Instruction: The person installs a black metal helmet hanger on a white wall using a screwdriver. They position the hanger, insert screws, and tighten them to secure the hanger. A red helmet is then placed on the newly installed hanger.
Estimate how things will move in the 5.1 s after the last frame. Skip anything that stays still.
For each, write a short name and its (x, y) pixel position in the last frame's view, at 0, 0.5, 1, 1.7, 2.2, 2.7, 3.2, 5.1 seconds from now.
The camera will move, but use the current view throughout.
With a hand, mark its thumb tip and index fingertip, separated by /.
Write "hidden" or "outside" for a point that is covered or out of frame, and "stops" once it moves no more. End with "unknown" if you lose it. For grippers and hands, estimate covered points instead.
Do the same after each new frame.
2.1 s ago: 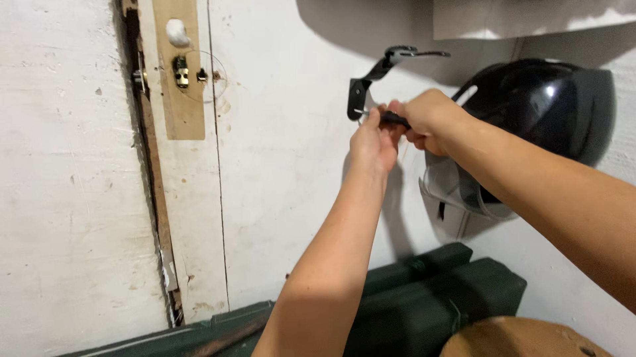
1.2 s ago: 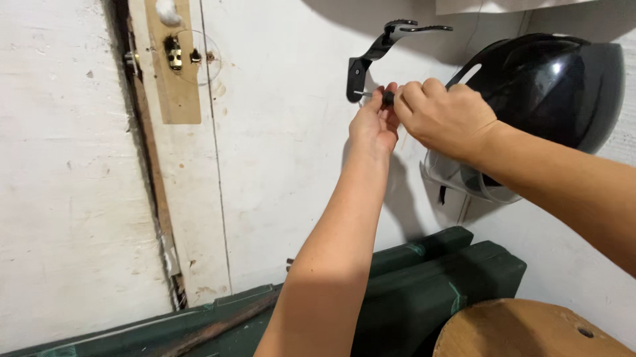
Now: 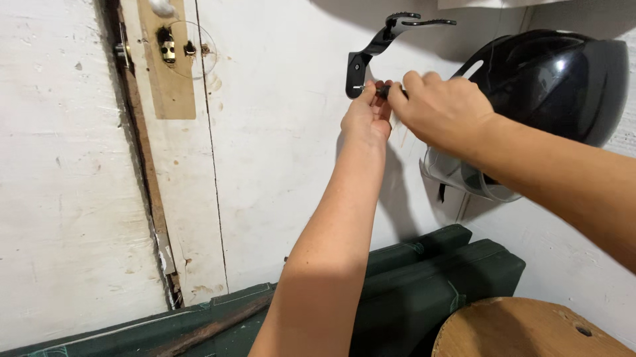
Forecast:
black-handled screwdriver: (386, 91) (388, 95) (385, 93) (390, 87) (388, 91) (392, 88) (387, 89) (399, 90)
left hand: (368, 85)/(373, 86) (367, 83)/(377, 83) stops
right hand: (416, 108)/(400, 85) (398, 100)/(404, 99) (417, 108)/(417, 95) (408, 92)/(413, 82) (417, 103)/(408, 83) (422, 98)/(415, 86) (394, 83)/(409, 83) (414, 94)/(418, 90)

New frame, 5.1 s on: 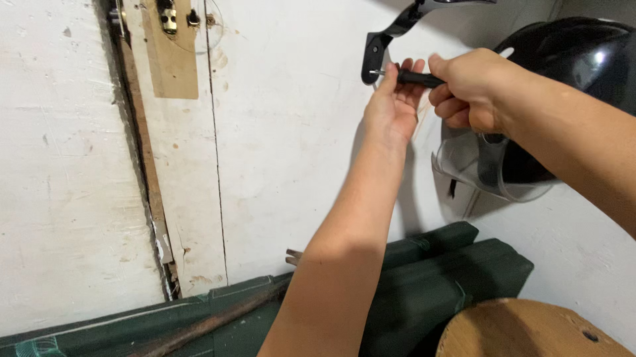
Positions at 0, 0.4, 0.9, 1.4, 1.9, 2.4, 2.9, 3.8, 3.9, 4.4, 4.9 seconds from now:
black-handled screwdriver: (417, 78) (402, 76) (429, 76) (423, 82) (410, 77) (416, 79) stops
left hand: (389, 67)/(397, 67) (376, 79)/(390, 79) (413, 84)/(422, 67) (391, 99)/(399, 97) (391, 77)/(412, 73) (405, 76)/(413, 72) (403, 76)/(410, 73) (400, 74)/(406, 75) stops
right hand: (434, 84)/(438, 79) (428, 89)/(434, 77) (435, 83)/(445, 66) (432, 87)/(442, 88) (433, 76)/(443, 70) (449, 91)/(435, 70) (442, 92)/(439, 65) (443, 68)/(467, 80) (443, 63)/(454, 87) (441, 79)/(448, 65) (433, 57)/(441, 66)

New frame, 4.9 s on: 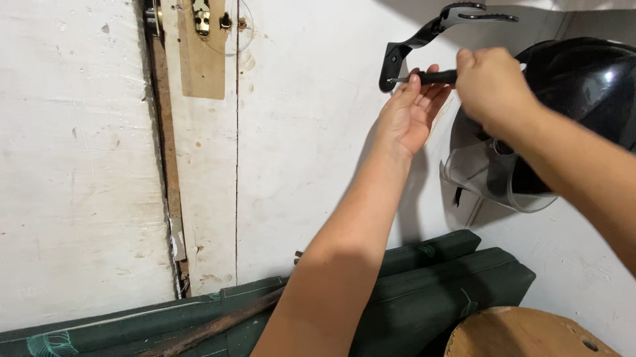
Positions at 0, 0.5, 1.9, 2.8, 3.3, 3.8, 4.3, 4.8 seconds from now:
black-handled screwdriver: (434, 77) (435, 83) (432, 73) (422, 86) (424, 78) (431, 85) (429, 88) (424, 86)
silver screw: (390, 80) (391, 79) (394, 75) (392, 83) (397, 77) (411, 79) stops
left hand: (416, 75)/(421, 74) (413, 77)/(416, 75) (412, 66)/(418, 67) (413, 70)/(418, 69) (411, 71)/(420, 69) (384, 77)/(387, 65) (409, 55)/(431, 37) (410, 55)/(427, 39)
right hand: (453, 58)/(460, 67) (453, 74)/(461, 77) (463, 84)/(464, 71) (447, 101)/(444, 81) (457, 101)/(449, 73) (444, 104)/(454, 88) (426, 93)/(439, 93) (444, 97)/(450, 92)

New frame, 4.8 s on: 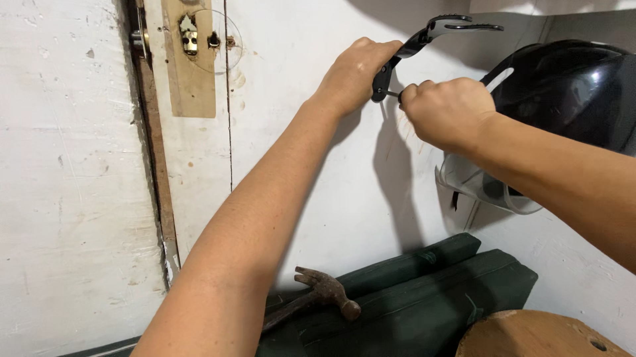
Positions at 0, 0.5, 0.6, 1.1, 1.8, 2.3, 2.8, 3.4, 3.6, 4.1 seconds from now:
black-handled screwdriver: (400, 97) (415, 97) (408, 106) (503, 35) (577, 52) outside hidden hidden hidden outside
left hand: (384, 68)/(400, 53) (382, 66)/(404, 44) (380, 61)/(403, 34) (376, 81)/(389, 51) (389, 76)/(401, 38) (557, 308)/(532, 253) outside outside unknown
right hand: (420, 108)/(426, 102) (416, 86)/(409, 113) (418, 95)/(416, 117) (481, 34)/(492, 7) (524, 32)/(522, 18) (589, 257)/(572, 244) unknown

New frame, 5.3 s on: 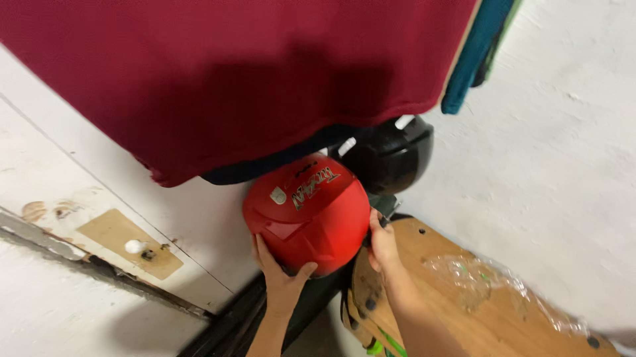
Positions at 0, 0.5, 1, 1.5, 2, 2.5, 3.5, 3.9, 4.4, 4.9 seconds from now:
black-handled screwdriver: (384, 220) (451, 287) (475, 300) (460, 292) (471, 314) outside outside hidden hidden hidden
clear plastic packaging with green wall plugs: (472, 275) (472, 275) (472, 275) (464, 275) (478, 303) outside outside hidden hidden hidden
left hand: (315, 266)/(256, 236) (356, 276)/(298, 270) (451, 295)/(436, 263) (436, 283)/(445, 274) (443, 307)/(444, 304) outside outside unknown
right hand: (374, 211)/(365, 208) (437, 281)/(436, 273) (473, 305)/(473, 291) (468, 296)/(460, 282) (472, 317)/(470, 307) outside outside unknown

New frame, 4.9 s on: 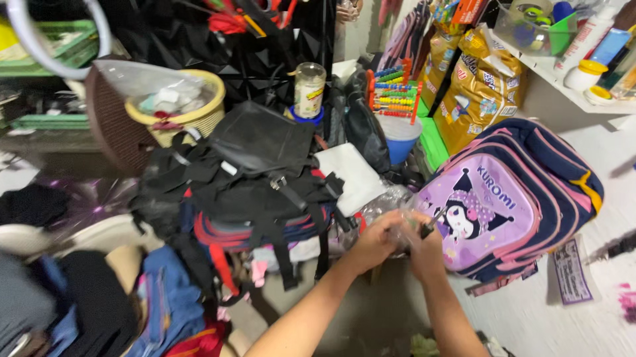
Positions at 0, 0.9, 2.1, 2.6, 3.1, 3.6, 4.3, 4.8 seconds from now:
black-handled screwdriver: (428, 227) (409, 170) (406, 178) (429, 174) (456, 169) (488, 164) (383, 142) outside
clear plastic packaging with green wall plugs: (405, 228) (409, 170) (439, 132) (439, 132) (439, 132) hidden hidden hidden
empty clear plastic bag: (378, 210) (378, 210) (390, 209) (393, 222) (437, 178) (423, 140) (335, 209) outside
left hand: (394, 240)/(400, 217) (364, 207)/(368, 210) (375, 201)/(370, 193) (374, 200)/(365, 189) (379, 193)/(368, 185) (393, 125)/(399, 117) (321, 210)/(320, 197) outside
right hand: (405, 227)/(406, 217) (404, 177)/(407, 171) (402, 178)/(404, 174) (414, 218)/(414, 216) (496, 163)/(471, 150) (480, 145)/(469, 143) (373, 154)/(354, 143) outside

